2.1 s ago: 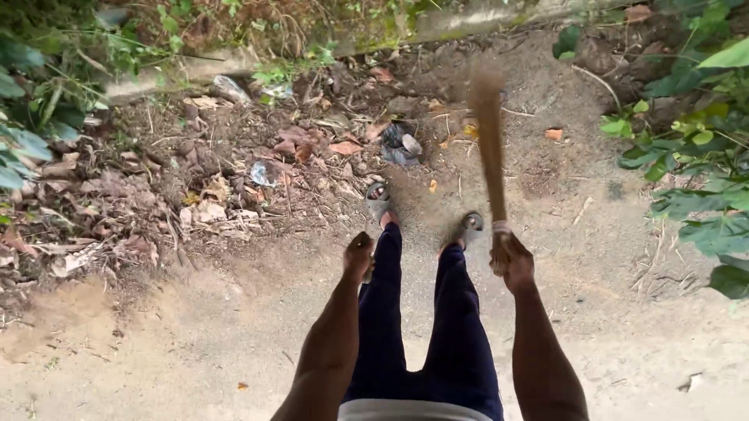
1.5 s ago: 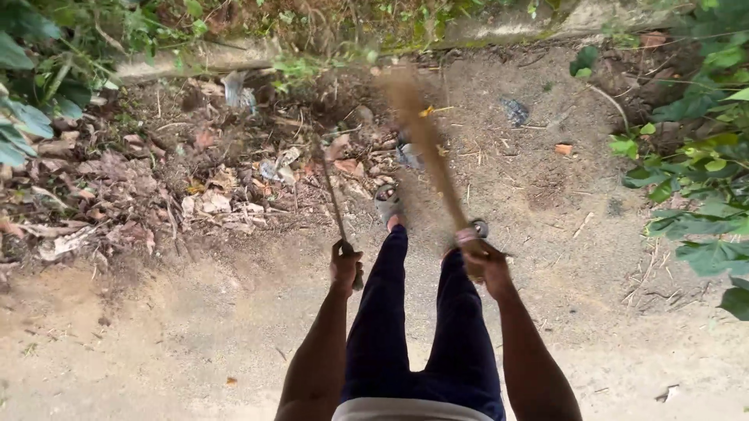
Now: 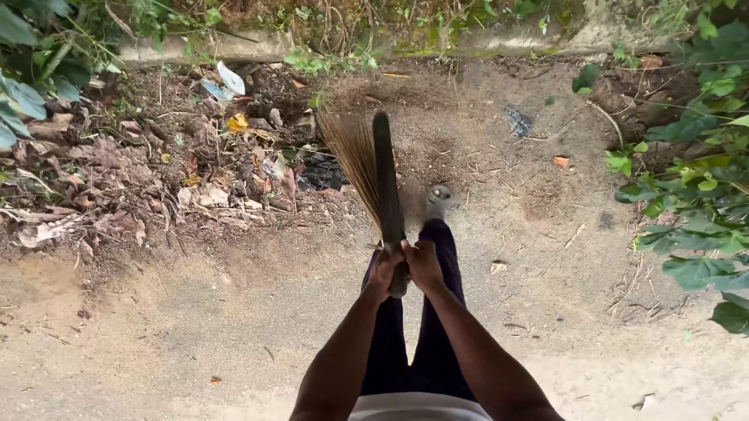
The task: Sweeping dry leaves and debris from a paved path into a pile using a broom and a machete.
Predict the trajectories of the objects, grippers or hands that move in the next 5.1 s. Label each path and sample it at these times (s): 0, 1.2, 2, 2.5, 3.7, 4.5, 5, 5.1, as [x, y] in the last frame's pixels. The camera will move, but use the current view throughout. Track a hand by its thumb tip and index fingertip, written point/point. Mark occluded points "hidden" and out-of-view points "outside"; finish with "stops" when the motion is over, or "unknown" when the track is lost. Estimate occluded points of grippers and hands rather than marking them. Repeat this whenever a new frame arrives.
straw hand broom: [365, 187] [387, 194] [369, 179] [351, 159] [347, 155] [353, 164] [354, 170] [348, 176]
machete: [387, 193] [489, 138] [389, 140] [412, 140] [408, 53] [400, 74] [414, 106] [417, 127]
left hand: [409, 255]/[410, 253] [411, 263]/[408, 251] [405, 257]/[403, 248] [407, 224]/[402, 217] [422, 219]/[389, 215] [422, 222]/[392, 221] [429, 225]/[396, 231] [424, 229]/[411, 226]
right hand: [407, 241]/[418, 245] [436, 168]/[434, 175] [424, 207]/[428, 202] [466, 165]/[466, 157] [459, 137]/[463, 123] [466, 129]/[466, 113] [473, 132]/[473, 122] [469, 154]/[471, 143]

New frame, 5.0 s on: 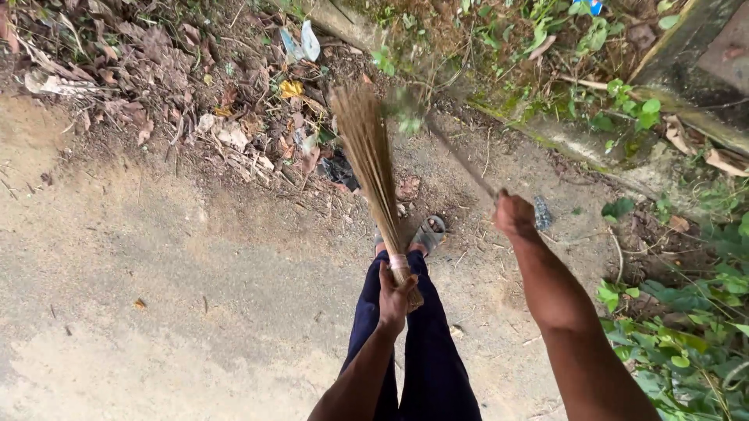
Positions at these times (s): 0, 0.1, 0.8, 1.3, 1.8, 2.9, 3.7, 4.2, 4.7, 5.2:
straw hand broom: [378, 189] [370, 193] [365, 197] [362, 190] [367, 187] [368, 186] [375, 194] [408, 211] [457, 254] [341, 236]
machete: [459, 158] [452, 177] hidden hidden [469, 131] [452, 99] [404, 192] [381, 229] [400, 261] [276, 305]
left hand: [421, 276]/[387, 263] [415, 278]/[404, 267] [410, 282]/[398, 270] [413, 275]/[399, 268] [419, 279]/[404, 266] [421, 275]/[407, 260] [426, 273]/[413, 256] [416, 296]/[420, 283] [407, 298]/[398, 287] [276, 321]/[277, 304]
right hand: [499, 210]/[504, 200] [486, 226]/[493, 217] [476, 177]/[485, 166] [491, 175]/[495, 161] [503, 160]/[507, 155] [511, 171]/[511, 165] [418, 234]/[425, 233] [404, 281]/[404, 275] [442, 301]/[435, 304] [326, 288]/[332, 287]

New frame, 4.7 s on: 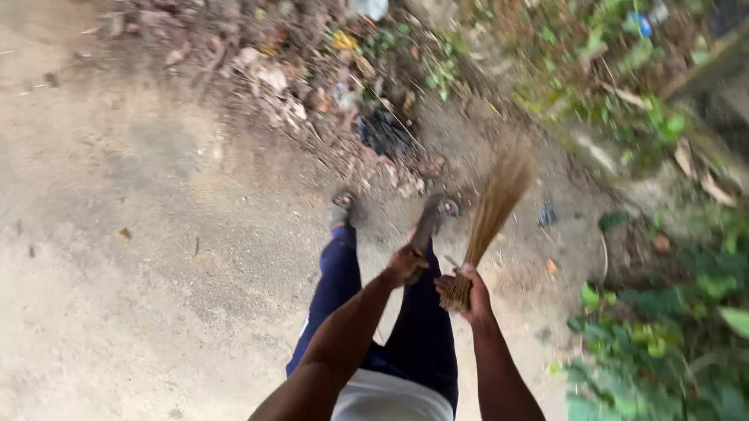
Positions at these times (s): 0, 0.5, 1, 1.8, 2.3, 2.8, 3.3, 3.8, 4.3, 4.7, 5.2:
straw hand broom: [487, 225] [375, 192] [399, 255] [366, 193] [463, 189] [306, 91] [289, 100] [328, 46] [269, 22] [193, 16] outside
machete: [425, 228] [301, 246] [288, 207] [314, 205] [248, 125] [266, 129] [244, 107] [194, 75] [166, 51] [143, 26] [158, 59]
pile of dry leaves and litter: [316, 80] [316, 80] [316, 80] [316, 80] [316, 80] [275, 44] [259, 38] [246, 38] [209, 3] [222, 29] [216, 16]
left hand: [426, 263]/[418, 252] [302, 260]/[301, 247] [275, 247]/[275, 243] [314, 227]/[323, 219] [241, 173]/[240, 172] [262, 174]/[260, 172] [236, 153]/[237, 154] [175, 120]/[180, 120] [138, 107]/[146, 106] [140, 75]/[143, 75] [158, 70]/[158, 69]
right hand: [465, 266]/[456, 269] [352, 239]/[356, 240] [354, 297]/[374, 294] [333, 248]/[345, 239] [407, 228]/[421, 228] [319, 185]/[330, 168] [305, 178]/[311, 163] [302, 105]/[309, 101] [238, 98]/[263, 86] [204, 91]/[219, 71] [157, 45]/[178, 35]

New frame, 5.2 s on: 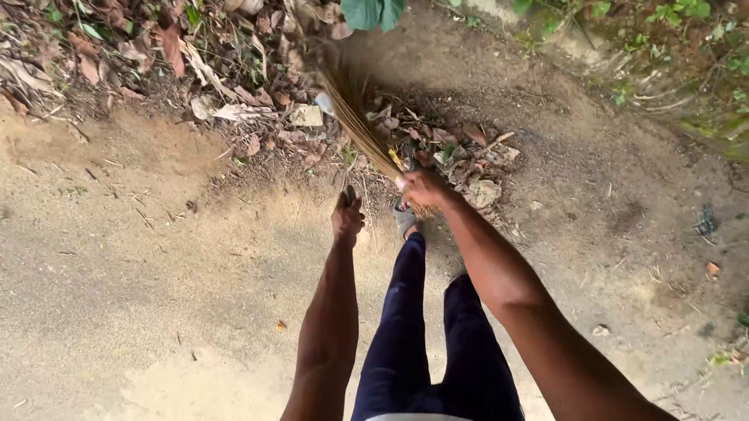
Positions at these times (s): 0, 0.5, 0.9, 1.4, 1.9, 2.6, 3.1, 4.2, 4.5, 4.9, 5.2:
straw hand broom: [369, 143] [529, 226] [452, 240] [458, 239] [479, 256] [380, 197] [288, 168] [330, 141] [268, 141] [322, 204] [370, 223]
machete: [349, 191] [376, 248] [387, 267] [392, 238] [364, 269] [244, 213] [260, 164] [239, 189] [224, 86] [236, 120] [235, 174]
pile of dry leaves and litter: [421, 146] [425, 160] [435, 178] [401, 169] [322, 132] [322, 132] [300, 138] [240, 145] [248, 137] [284, 139] [290, 155]
left hand: [358, 204]/[346, 198] [390, 280]/[372, 270] [396, 292]/[392, 280] [395, 299]/[380, 288] [368, 295]/[357, 281] [262, 261]/[252, 253] [274, 220]/[268, 205] [248, 270]/[236, 250] [241, 159]/[229, 134] [229, 176]/[224, 164] [221, 241]/[215, 229]
right hand: [403, 202]/[404, 181] [501, 284]/[506, 269] [467, 327]/[470, 300] [447, 301]/[448, 293] [472, 325]/[482, 306] [398, 282]/[409, 257] [315, 231]/[317, 218] [329, 227]/[349, 199] [290, 206]/[292, 200] [329, 297]/[338, 271] [333, 291]/[358, 275]

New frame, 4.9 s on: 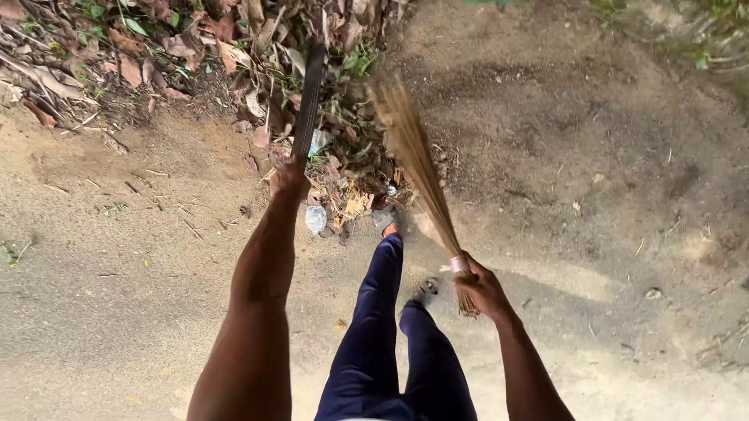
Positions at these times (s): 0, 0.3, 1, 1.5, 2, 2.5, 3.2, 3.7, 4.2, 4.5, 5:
straw hand broom: [427, 193] [475, 208] [456, 271] [332, 229] [262, 74] [245, 146] [273, 197] [257, 211] [275, 209] [276, 207] [340, 181]
machete: [308, 111] [321, 169] [283, 201] [257, 206] [169, 65] [241, 131] [232, 27] [241, 173] [286, 72] [263, 125] [254, 116]
pile of dry leaves and litter: [345, 129] [346, 145] [346, 145] [319, 144] [231, 106] [270, 114] [285, 115] [302, 137] [305, 121] [305, 126] [306, 128]
left hand: [303, 172]/[297, 159] [314, 241]/[303, 229] [287, 274]/[273, 248] [242, 278]/[236, 253] [172, 153]/[165, 131] [213, 200]/[219, 177] [199, 115]/[190, 83] [212, 191]/[211, 191] [251, 134]/[253, 106] [221, 154]/[217, 151] [236, 162]/[240, 138]
right hand: [451, 288]/[451, 260] [446, 282]/[460, 263] [430, 333]/[441, 315] [313, 307]/[332, 289] [249, 167]/[283, 140] [246, 223]/[262, 212] [230, 283]/[267, 257] [217, 291]/[247, 268] [226, 283]/[258, 263] [223, 285]/[256, 265] [288, 234]/[310, 227]

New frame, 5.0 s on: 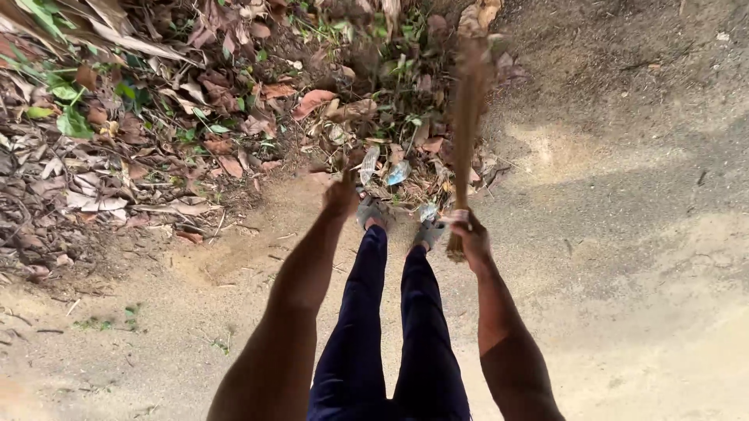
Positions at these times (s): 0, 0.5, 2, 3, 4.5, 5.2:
straw hand broom: [463, 158] [484, 232] [425, 236] [424, 285] [381, 170] [433, 199]
machete: [348, 146] [340, 217] [380, 248] [368, 234] [262, 153] [290, 212]
pile of dry leaves and litter: [398, 129] [404, 156] [393, 163] [371, 166] [327, 175] [342, 173]
left hand: [355, 194]/[346, 172] [331, 303]/[318, 286] [391, 289]/[381, 286] [357, 308]/[346, 284] [272, 210]/[264, 197] [295, 275]/[293, 266]
right hand: [444, 231]/[456, 215] [506, 324]/[510, 291] [469, 276]/[437, 253] [441, 328]/[439, 315] [385, 231]/[391, 207] [428, 258]/[432, 241]

